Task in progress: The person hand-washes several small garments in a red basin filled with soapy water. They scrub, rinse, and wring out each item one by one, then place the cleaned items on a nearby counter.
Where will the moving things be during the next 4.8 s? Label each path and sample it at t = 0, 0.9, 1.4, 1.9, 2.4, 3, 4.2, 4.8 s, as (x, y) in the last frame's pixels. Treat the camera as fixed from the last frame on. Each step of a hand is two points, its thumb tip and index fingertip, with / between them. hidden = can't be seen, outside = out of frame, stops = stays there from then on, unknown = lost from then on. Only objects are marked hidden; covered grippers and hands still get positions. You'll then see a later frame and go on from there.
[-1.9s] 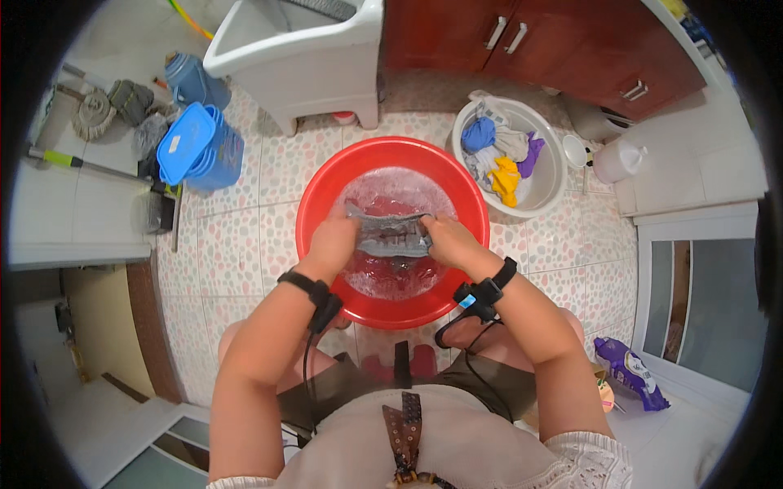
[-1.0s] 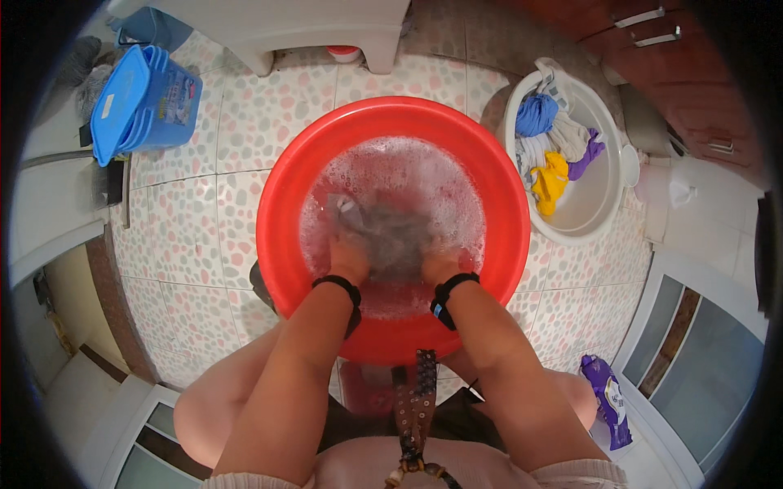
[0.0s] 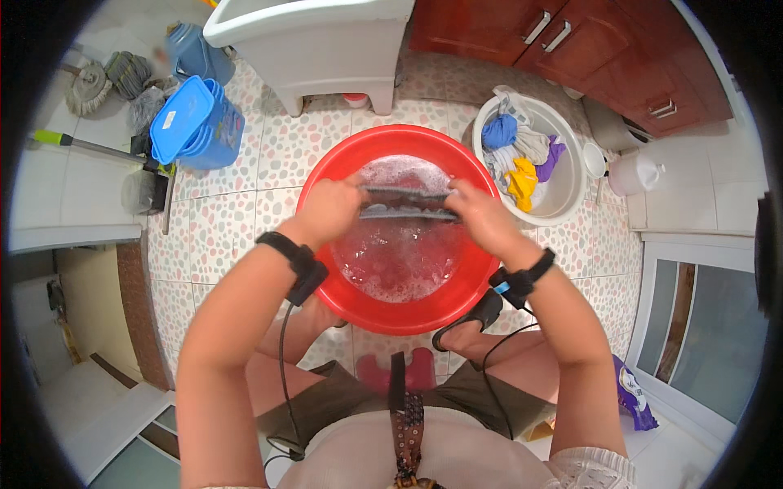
gray garment: (407, 204) (397, 233) (408, 240) (397, 247) (380, 243) (387, 251) (390, 244) (405, 258)
left hand: (353, 208)/(359, 204) (422, 288)/(426, 263) (376, 223)/(402, 221) (384, 246)/(397, 253) (400, 230)/(413, 234) (383, 246)/(393, 259) (376, 242)/(392, 245) (384, 234)/(403, 233)
right hand: (463, 211)/(452, 204) (402, 251)/(413, 251) (436, 245)/(425, 239) (427, 240)/(450, 229) (399, 248)/(401, 237) (426, 264)/(411, 232) (407, 256)/(398, 233) (400, 262)/(395, 261)

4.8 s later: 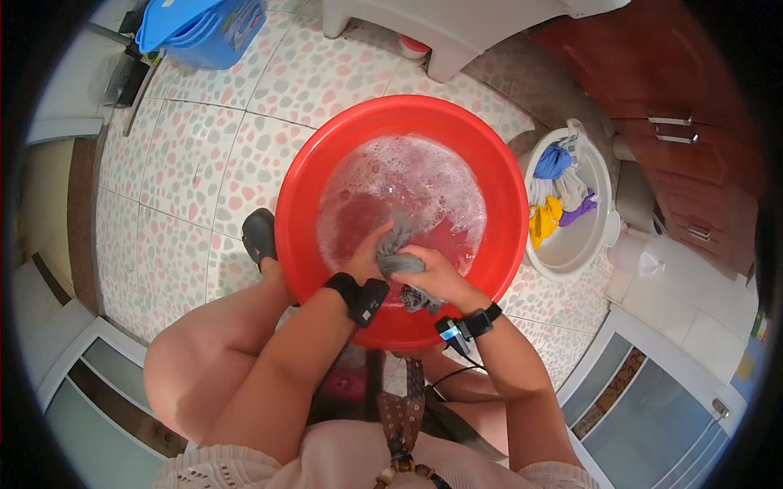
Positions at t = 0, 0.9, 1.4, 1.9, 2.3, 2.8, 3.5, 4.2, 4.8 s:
gray garment: (400, 259) (380, 248) (403, 255) (400, 225) (372, 238) (393, 248) (390, 243) (416, 250) (410, 237)
left hand: (383, 219)/(404, 225) (349, 217)/(367, 228) (398, 220)/(411, 230) (376, 233)/(374, 225) (349, 217)/(363, 224) (394, 236)/(401, 235) (354, 233)/(362, 246) (415, 232)/(432, 235) (414, 222)/(427, 231)
right hand: (398, 270)/(390, 261) (400, 265)/(389, 234) (394, 253)/(398, 244) (402, 256)/(415, 212) (389, 258)/(378, 214) (396, 243)/(403, 232) (406, 238)/(404, 224) (430, 294)/(425, 270) (421, 268)/(420, 256)

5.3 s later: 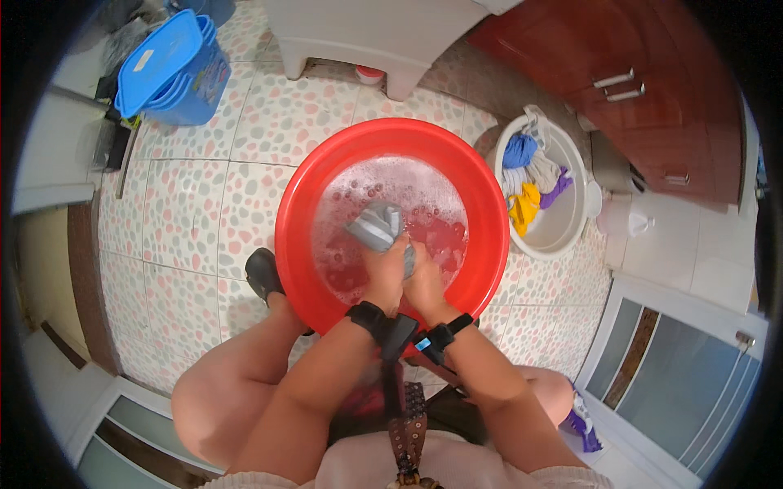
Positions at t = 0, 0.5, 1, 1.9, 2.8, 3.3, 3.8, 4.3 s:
gray garment: (382, 232) (411, 239) (419, 272) (419, 304) (596, 265) hidden hidden hidden
left hand: (401, 235)/(391, 226) (420, 253)/(418, 234) (423, 261)/(434, 275) (442, 295)/(432, 286) (462, 286)/(439, 203) (397, 283)/(394, 225) (381, 278)/(390, 224) (372, 267)/(381, 220)
right hand: (400, 267)/(406, 244) (391, 292)/(390, 274) (466, 232)/(420, 216) (412, 261)/(417, 254) (623, 286)/(629, 234) unknown

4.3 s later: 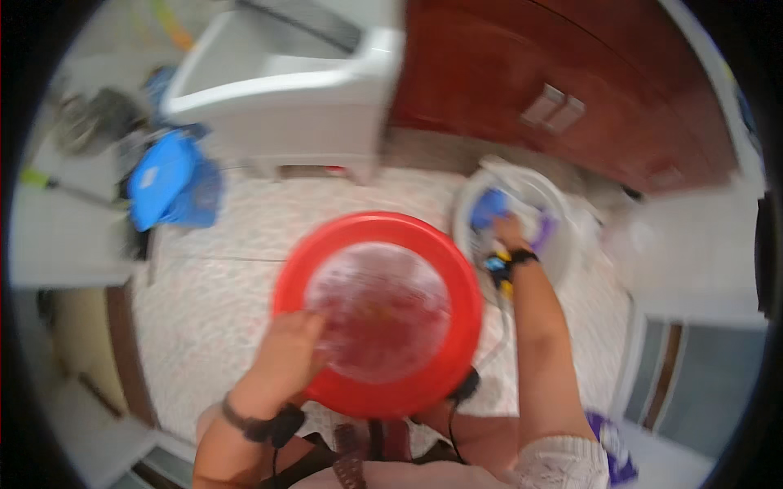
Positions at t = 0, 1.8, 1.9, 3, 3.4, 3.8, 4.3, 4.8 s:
blue garment: (489, 208) (388, 304) (390, 303) (342, 349) (369, 320) (368, 319) (373, 322) (354, 348)
left hand: (328, 351)/(329, 315) (288, 356)/(276, 314) (288, 356)/(277, 314) (351, 306)/(346, 291) (361, 302)/(365, 304) (361, 331)/(359, 311) (366, 333)/(370, 328) (363, 309)/(365, 298)
right hand: (490, 216)/(496, 215) (412, 316)/(404, 304) (414, 318)/(405, 306) (409, 301)/(403, 277) (424, 311)/(414, 294) (405, 337)/(407, 308) (414, 320)/(410, 306) (417, 335)/(401, 319)

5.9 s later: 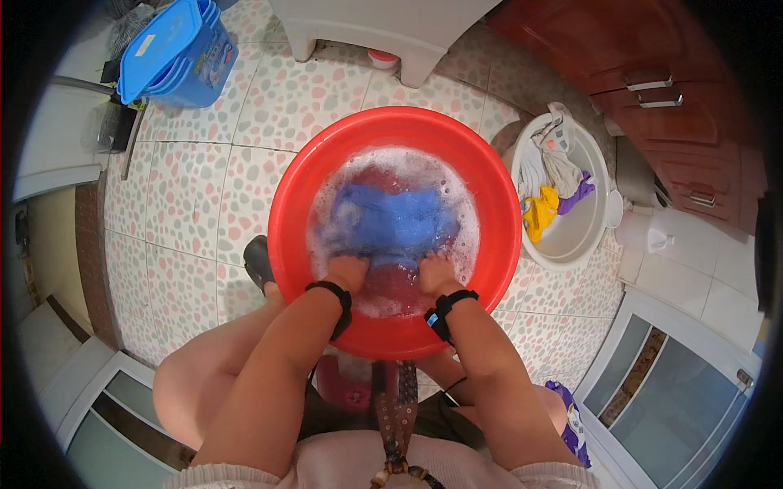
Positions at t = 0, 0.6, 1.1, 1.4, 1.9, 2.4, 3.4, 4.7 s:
blue garment: (394, 222) (392, 225) (380, 215) (369, 221) (372, 223) (385, 229) (411, 219) (460, 231)
left hand: (357, 273)/(357, 268) (335, 200)/(330, 187) (394, 231)/(385, 219) (361, 226)/(371, 229) (337, 204)/(355, 206) (378, 215)/(403, 221) (366, 220)/(352, 198) (398, 200)/(409, 189)
right hand: (423, 274)/(419, 267) (459, 233)/(470, 222) (447, 256)/(442, 220) (441, 232)/(440, 214) (429, 249)/(422, 233) (447, 253)/(424, 247) (491, 230)/(491, 208) (530, 237)/(532, 228)

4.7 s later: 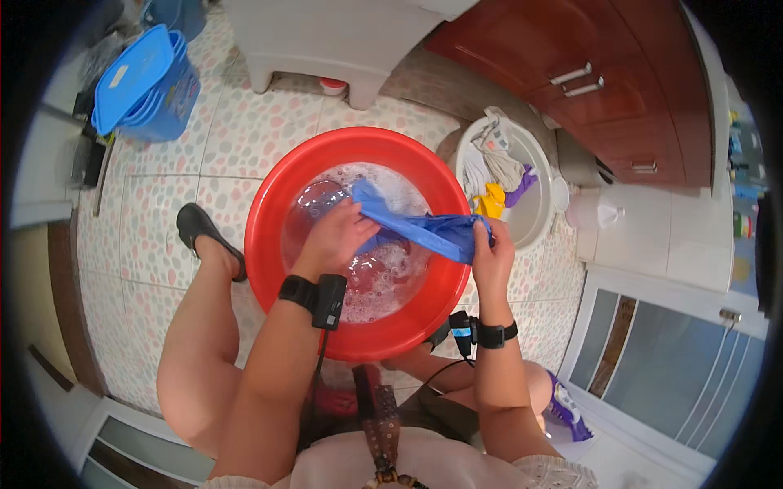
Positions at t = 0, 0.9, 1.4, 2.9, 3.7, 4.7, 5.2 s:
blue garment: (416, 229) (373, 237) (398, 237) (396, 241) (391, 237) (346, 235) (344, 250)
left hand: (358, 208)/(366, 199) (314, 219)/(305, 218) (334, 229)/(334, 217) (370, 225)/(375, 202) (357, 215)/(357, 206) (314, 230)/(321, 227) (351, 239)/(374, 251)
right hand: (479, 224)/(480, 217) (453, 265)/(451, 247) (485, 235)/(467, 235) (415, 259)/(414, 244) (412, 247)/(410, 248) (401, 242)/(420, 239) (378, 253)/(398, 242)

